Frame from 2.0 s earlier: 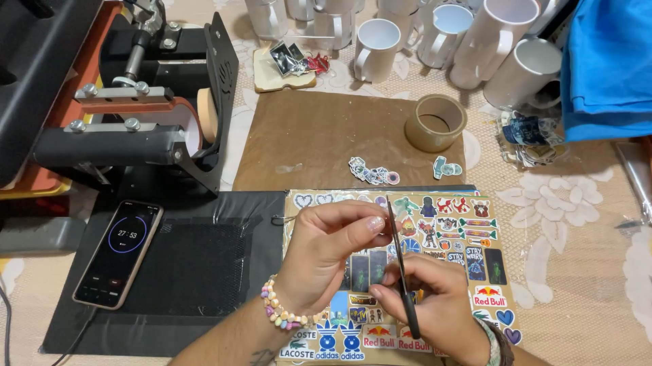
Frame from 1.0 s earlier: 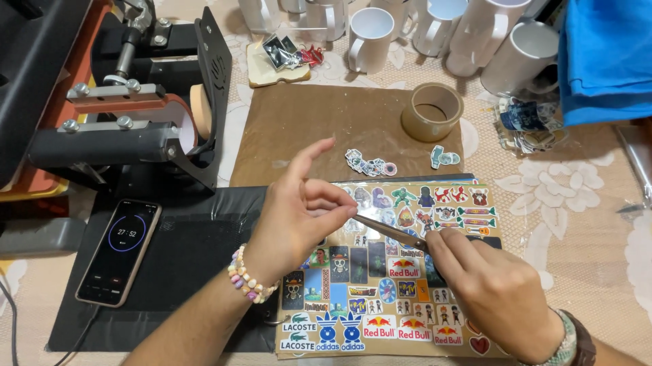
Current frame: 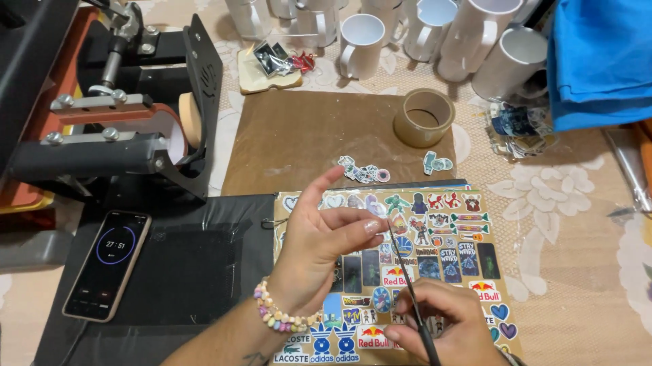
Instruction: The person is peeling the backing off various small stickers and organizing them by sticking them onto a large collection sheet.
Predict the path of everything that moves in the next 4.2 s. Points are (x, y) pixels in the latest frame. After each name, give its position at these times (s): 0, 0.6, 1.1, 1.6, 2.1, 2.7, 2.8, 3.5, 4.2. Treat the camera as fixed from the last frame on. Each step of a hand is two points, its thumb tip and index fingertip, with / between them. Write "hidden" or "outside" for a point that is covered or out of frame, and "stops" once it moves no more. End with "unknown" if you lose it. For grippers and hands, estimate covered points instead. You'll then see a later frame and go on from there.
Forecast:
black-handled scissors: (410, 288) (526, 231) (516, 222) stops
round pink eyeball sticker: (384, 176) (384, 176) (384, 176) (379, 173) (383, 170) (377, 198) stops
strip of clear tape: (386, 225) (358, 219) (358, 221) (358, 221) (350, 214) hidden hidden hidden hidden
left hand: (373, 226)/(344, 173) (354, 225)/(318, 166) (355, 227)/(317, 165) (354, 225)/(318, 166) (346, 219)/(308, 162) (373, 210)/(334, 155) (372, 209)/(332, 154) stops
right hand: (382, 331)/(401, 315) (527, 256)/(540, 232) (385, 177)/(391, 174) (383, 181)/(383, 171) (387, 170)/(389, 171) (395, 201)/(382, 207) stops

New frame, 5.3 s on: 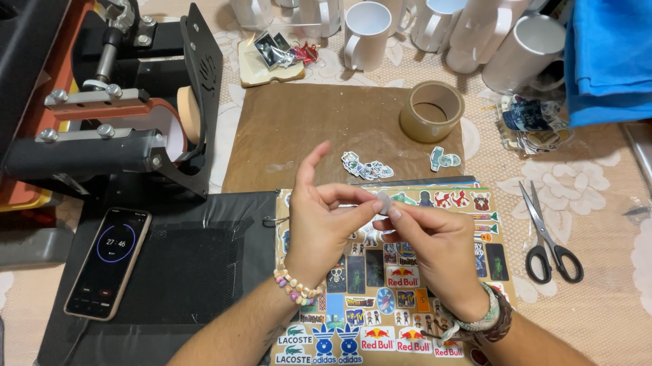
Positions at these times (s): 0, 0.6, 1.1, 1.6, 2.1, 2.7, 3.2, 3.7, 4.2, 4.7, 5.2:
round pink eyeball sticker: (383, 202) (386, 203) (379, 206) (453, 158) (446, 159) stops
left hand: (382, 202)/(332, 146) (367, 203)/(335, 153) (380, 209)/(338, 150) (367, 216)/(371, 194) (380, 238)/(384, 227) (381, 238)/(386, 232) (358, 214)/(363, 211) (385, 232)/(387, 232) (381, 227)/(385, 226) (386, 228)/(381, 230) (383, 222)/(384, 221)
right hand: (391, 212)/(382, 204) (399, 204)/(383, 204) (392, 212)/(385, 209) (452, 158)/(455, 155) (404, 212)/(398, 205) (394, 230)/(389, 218) (410, 229)/(404, 223) (421, 246)/(402, 230) (419, 249)/(404, 227) (420, 253)/(404, 228) (543, 262)/(551, 238)

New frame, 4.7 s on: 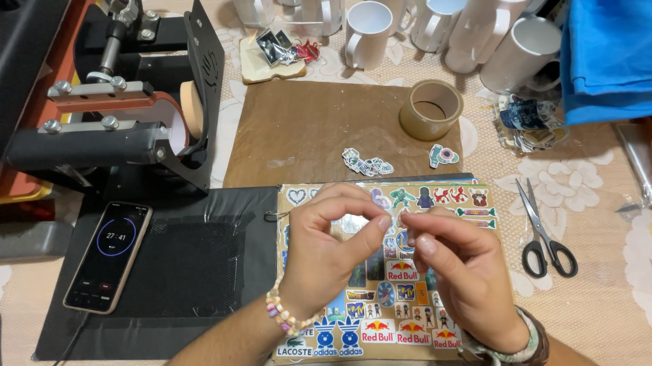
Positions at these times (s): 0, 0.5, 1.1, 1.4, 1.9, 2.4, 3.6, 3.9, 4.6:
black-handled scissors: (538, 229) (538, 229) (528, 237) (421, 270) (420, 269) (429, 276) (424, 275) (435, 258) (431, 246)
strip of clear tape: (395, 218) (388, 210) (393, 204) (400, 208) (401, 211) (411, 219) (404, 220) (368, 207) (370, 213)
left hand: (389, 218)/(384, 220) (385, 213)/(387, 212) (388, 209)/(388, 201) (393, 213)/(402, 201) (393, 217)/(400, 210) (400, 229)/(404, 223) (398, 227)/(403, 223) (366, 216)/(369, 200) (371, 217)/(349, 161)
right hand: (421, 244)/(405, 220) (538, 257)/(546, 233) (490, 266)/(514, 233) (382, 299)/(405, 283) (384, 299)/(405, 285) (391, 307)/(414, 298) (388, 287)/(407, 278) (441, 269)/(441, 255) (469, 254)/(455, 234)

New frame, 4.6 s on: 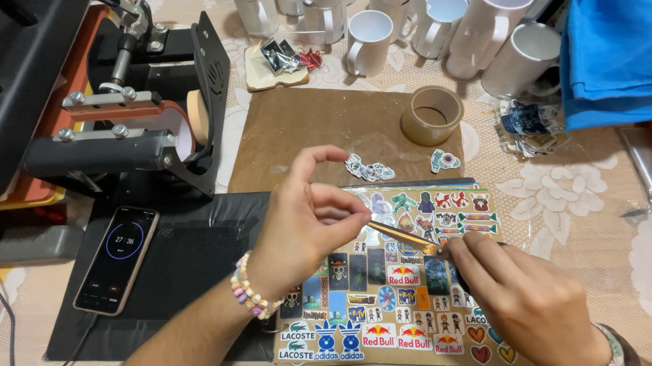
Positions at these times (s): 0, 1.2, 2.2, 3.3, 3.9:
black-handled scissors: (430, 248) (553, 216) stops
small green sticker with white back: hidden (387, 173) (388, 172) (386, 214) (378, 220)
left hand: (370, 219)/(348, 165) (349, 206)/(323, 166) (347, 203)/(323, 160) (384, 213)/(350, 146) (377, 217)/(361, 145)
right hand: (468, 257)/(454, 236) (392, 183)/(389, 173) (390, 170)/(390, 170) (396, 211)/(397, 208) (383, 225)/(376, 224)

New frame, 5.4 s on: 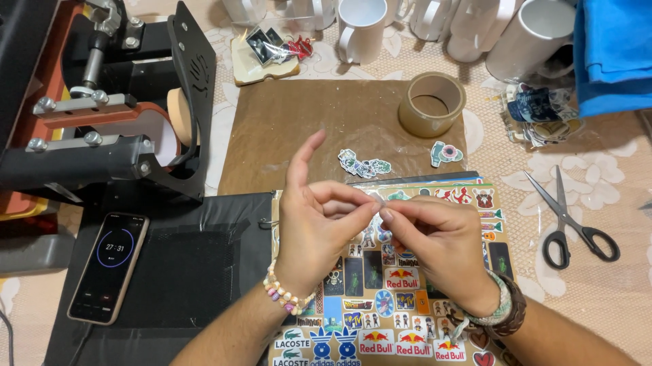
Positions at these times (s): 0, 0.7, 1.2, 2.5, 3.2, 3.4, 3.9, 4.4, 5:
round pink eyeball sticker: (449, 150) (449, 150) (447, 151) (448, 136) stops
small green sticker with white back: (381, 204) (378, 208) hidden (369, 260) (362, 245) (368, 243) (359, 245) (362, 252) (361, 254)
left hand: (380, 206)/(324, 135) (370, 211)/(328, 144) (352, 215)/(351, 210) (366, 260)/(366, 235) (343, 260)/(354, 247) (343, 259)/(359, 242) (350, 248)/(311, 186) (351, 259)/(305, 192) (351, 264)/(300, 195)
right hand: (384, 215)/(379, 209) (388, 213)/(381, 219) (472, 156)/(469, 162) (381, 238)/(386, 231) (368, 258)/(382, 242) (372, 256)/(380, 238) (367, 263)/(375, 267) stops

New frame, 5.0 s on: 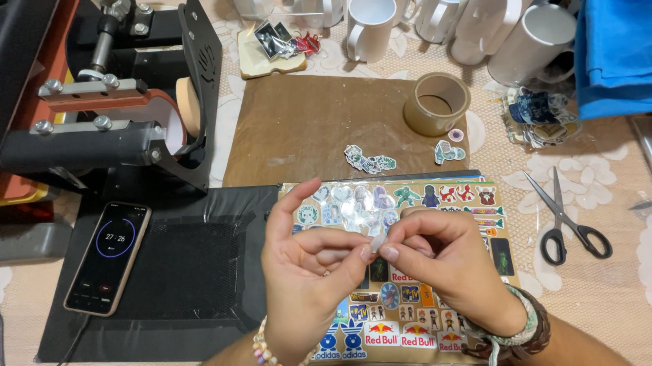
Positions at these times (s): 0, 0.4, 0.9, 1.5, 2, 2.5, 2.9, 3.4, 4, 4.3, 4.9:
small green sticker with white back: (377, 244) (372, 247) (376, 238) (379, 241) (455, 153) stops
strip of clear tape: hidden hidden hidden hidden hidden hidden hidden (136, 180) (141, 127) (141, 128) (151, 131)
left hand: (371, 252)/(317, 184) (369, 256)/(308, 196) (352, 238)/(324, 184) (375, 245)/(333, 179) (323, 245)/(321, 230) (312, 254)/(311, 242) (201, 222)/(203, 219) (136, 184)/(134, 174) (112, 113)/(119, 120) (113, 116)/(121, 127) (140, 128)/(132, 116)
right hand: (380, 248)/(386, 254) (376, 247)/(399, 251) (387, 240)/(387, 247) (385, 247)/(384, 248) (452, 148)/(460, 155) (455, 155)/(459, 161) (492, 165)/(493, 162) (524, 165)/(521, 161) (524, 170)/(522, 169) stops

